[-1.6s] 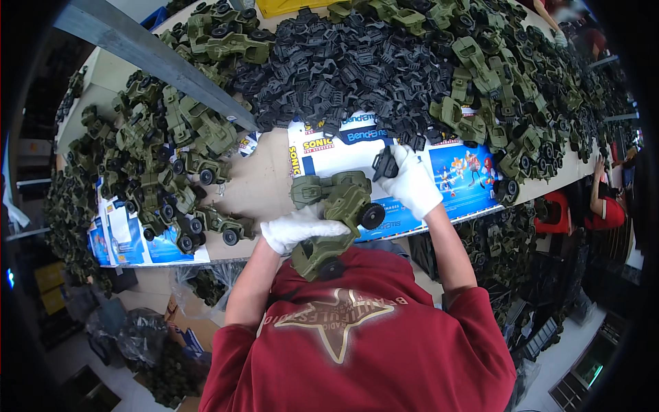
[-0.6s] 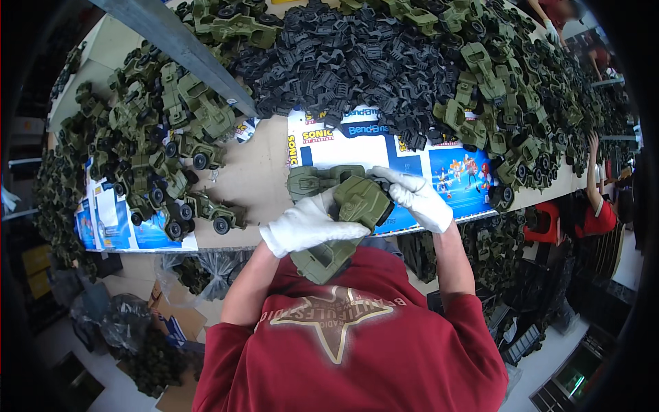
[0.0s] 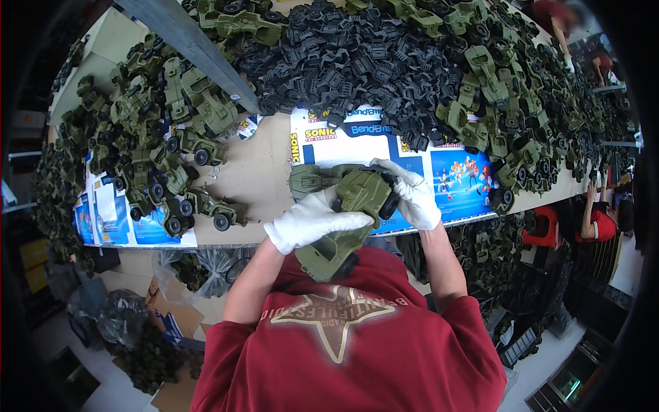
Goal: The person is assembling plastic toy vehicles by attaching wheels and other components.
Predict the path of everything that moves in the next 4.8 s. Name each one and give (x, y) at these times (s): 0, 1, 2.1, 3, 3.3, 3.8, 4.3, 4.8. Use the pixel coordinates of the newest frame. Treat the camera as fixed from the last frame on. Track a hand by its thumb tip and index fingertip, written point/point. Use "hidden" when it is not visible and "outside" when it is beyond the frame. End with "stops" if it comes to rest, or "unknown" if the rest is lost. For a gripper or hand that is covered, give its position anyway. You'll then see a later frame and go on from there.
olive green toy jeep: (345, 224) (361, 222) hidden hidden hidden hidden hidden hidden
olive green toy jeep: (317, 179) (317, 179) (318, 195) (336, 203) (342, 212) (353, 209) (338, 229) (368, 191)
black plastic grille piece: (383, 174) (364, 172) hidden hidden hidden hidden hidden hidden
black plastic grille piece: hidden hidden (418, 142) (375, 152) (369, 158) (369, 157) (346, 179) (353, 149)
left hand: (366, 221)/(363, 196) (373, 224)/(357, 164) (307, 182)/(324, 165) (345, 195)/(333, 162) (359, 209)/(348, 167) (367, 211)/(343, 159) (356, 217)/(341, 168) (261, 180)/(230, 168)
right hand: (399, 185)/(378, 162) (374, 188)/(369, 167) (412, 146)/(425, 140) (386, 158)/(374, 143) (388, 165)/(367, 152) (385, 150)/(361, 159) (351, 192)/(352, 171) (387, 171)/(377, 167)

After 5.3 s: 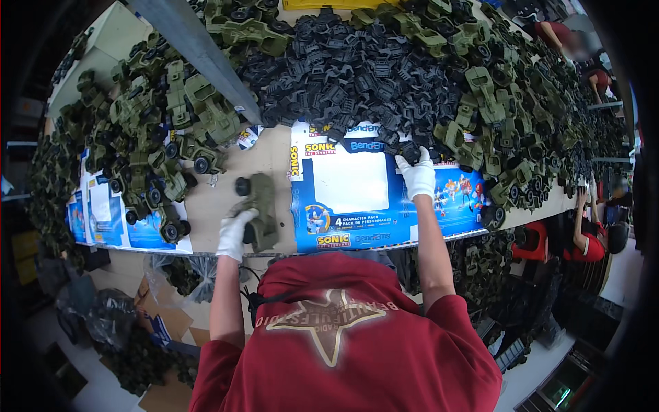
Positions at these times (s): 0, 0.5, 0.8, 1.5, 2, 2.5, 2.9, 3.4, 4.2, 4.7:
olive green toy jeep: (258, 211) (269, 201) (267, 202) (295, 217) (307, 233) (313, 236) (334, 221) (329, 231) (412, 155) hidden
olive green toy jeep: (196, 154) (196, 154) (196, 154) (196, 154) (196, 154) (196, 154) (196, 154) (196, 154) (196, 154) (215, 171)
black plastic grille piece: (410, 153) (367, 176) (332, 183) (326, 178) (337, 179) (335, 177) (339, 171) (326, 184) hidden hidden
left hand: (252, 209)/(248, 202) (284, 201)/(251, 170) (282, 197)/(256, 168) (308, 220)/(296, 178) (327, 228)/(317, 187) (333, 229)/(323, 190) (355, 216)/(316, 164) (336, 229)/(321, 174) (222, 153)/(201, 154) (211, 177)/(212, 172)
right hand: (396, 160)/(421, 147) (372, 180)/(372, 171) (358, 185)/(352, 161) (328, 165)/(323, 162) (347, 191)/(335, 170) (354, 189)/(337, 176) (359, 157)/(336, 164) (330, 201)/(332, 176) (426, 161)/(414, 143) (344, 188)/(328, 167)

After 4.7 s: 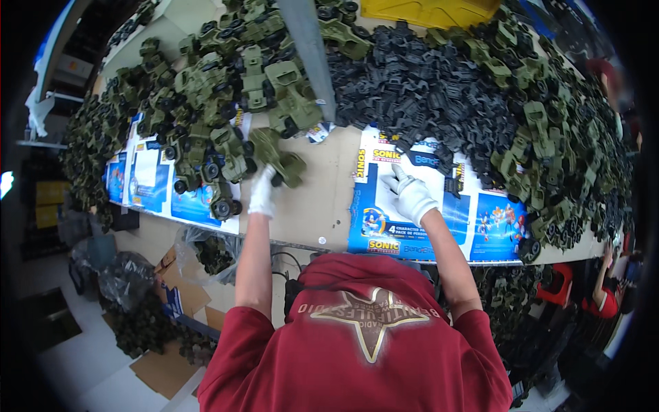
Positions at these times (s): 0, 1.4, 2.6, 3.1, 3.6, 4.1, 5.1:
olive green toy jeep: (276, 158) (374, 229) (386, 248) (382, 244) (403, 212) hidden hidden
olive green toy jeep: (293, 95) (293, 95) (293, 95) (293, 95) (293, 95) (279, 104) (303, 193)
black plastic grille piece: (395, 182) (406, 185) (395, 202) (389, 201) (399, 174) hidden hidden
black plastic grille piece: hidden (453, 184) (453, 184) (453, 184) (453, 184) (454, 178) (417, 190)
left hand: (269, 163)/(270, 158) (387, 229)/(386, 200) (395, 242)/(387, 194) (392, 240)/(381, 193) (341, 134)/(321, 119) (270, 96)/(253, 94) (314, 184)/(299, 181)
right hand: (398, 197)/(387, 174) (418, 190)/(397, 175) (391, 221)/(399, 196) (390, 217)/(395, 195) (418, 202)/(408, 199) (443, 181)/(462, 171) (416, 201)/(414, 189)

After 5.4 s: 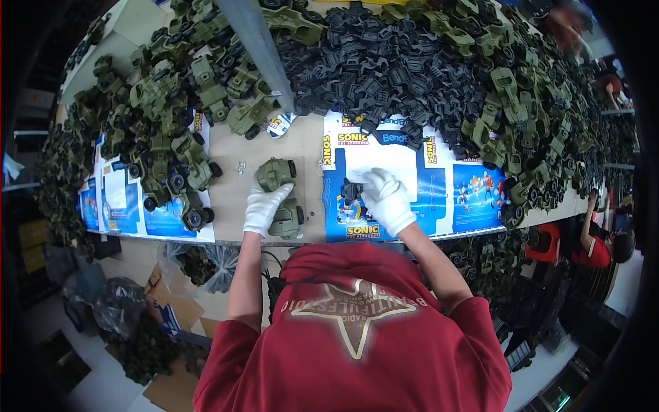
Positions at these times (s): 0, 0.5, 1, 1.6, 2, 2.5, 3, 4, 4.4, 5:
olive green toy jeep: (279, 198) (337, 224) (351, 226) (368, 227) (364, 227) (362, 219) hidden hidden hidden hidden
olive green toy jeep: (252, 112) (252, 112) (252, 112) (252, 112) (252, 112) (252, 112) (254, 117) (293, 199) (342, 221) (362, 213)
black plastic grille piece: (352, 192) (371, 170) (376, 173) (374, 175) (368, 174) (357, 174) hidden hidden hidden hidden
black plastic grille piece: hidden hidden hidden hidden hidden hidden hidden (411, 188) (377, 169) (373, 159)
left hand: (290, 188)/(276, 184) (350, 218)/(333, 171) (370, 221)/(350, 173) (382, 218)/(351, 167) (375, 223)/(361, 164) (338, 177)/(332, 155) (249, 137)/(236, 126) (301, 193)/(293, 178) (362, 216)/(349, 170) (378, 211)/(347, 166)
right hand: (361, 201)/(359, 175) (385, 178)/(370, 158) (394, 182)/(372, 165) (389, 162)/(369, 165) (370, 200)/(373, 167) (371, 210)/(355, 204) (437, 132)/(444, 128) (403, 190)/(410, 178) (393, 177)/(370, 161) (390, 159)/(366, 161)

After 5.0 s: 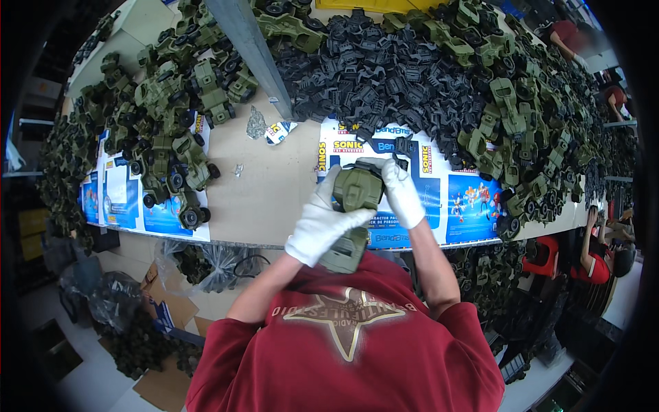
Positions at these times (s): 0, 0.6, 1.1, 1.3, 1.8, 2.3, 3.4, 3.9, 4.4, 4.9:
olive green toy jeep: (350, 219) (342, 233) (406, 171) hidden hidden hidden hidden hidden hidden hidden
olive green toy jeep: (212, 92) (212, 92) (212, 92) (206, 74) (262, 144) (296, 195) (337, 226) (353, 218) (351, 232) (387, 191)
black plastic grille piece: (366, 167) (349, 189) (400, 140) hidden hidden hidden hidden hidden hidden hidden
black plastic grille piece: (401, 163) (401, 163) (401, 163) (401, 163) (393, 166) (385, 199) (376, 179) (376, 167) (357, 183) hidden
left hand: (367, 219)/(340, 172) (354, 218)/(340, 179) (248, 108)/(229, 101) (224, 75)/(190, 67) (270, 171)/(275, 155) (296, 192)/(272, 168) (358, 220)/(343, 180) (371, 215)/(340, 169) (361, 225)/(353, 178) (279, 123)/(259, 118)
right hand: (382, 167)/(359, 168) (351, 203)/(355, 181) (421, 172)/(412, 164) (529, 154)/(515, 136) (394, 174)/(398, 169) (375, 208)/(388, 190) (385, 185)/(365, 169) (385, 166)/(363, 164) (354, 206)/(361, 176) (408, 179)/(395, 178)

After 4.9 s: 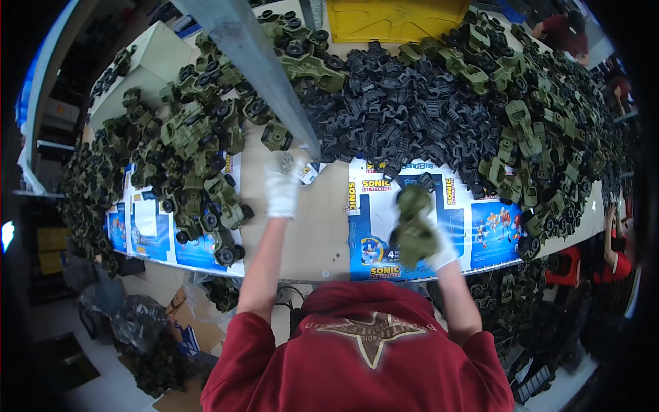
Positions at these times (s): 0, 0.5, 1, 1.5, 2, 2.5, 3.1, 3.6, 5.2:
olive green toy jeep: (277, 134) (282, 134) (283, 144) (291, 206) (307, 226) (308, 220) (371, 262) (385, 253) hidden
black plastic grille piece: (425, 182) (427, 185) (418, 210) (417, 221) (418, 221) (407, 209) (393, 209) (399, 203) hidden
left hand: (310, 163)/(289, 158) (263, 117)/(265, 115) (288, 157)/(260, 146) (278, 241)/(289, 226) (276, 226)/(278, 203) (315, 218)/(306, 211) (388, 259)/(386, 231) (401, 252)/(389, 215) (281, 139)/(254, 129)
right hand: (434, 213)/(421, 212) (417, 189)/(430, 172) (411, 217)/(419, 203) (414, 230)/(420, 210) (415, 230)/(420, 210) (406, 218)/(407, 201) (411, 218)/(392, 203) (415, 194)/(397, 198) (426, 169)/(430, 159)

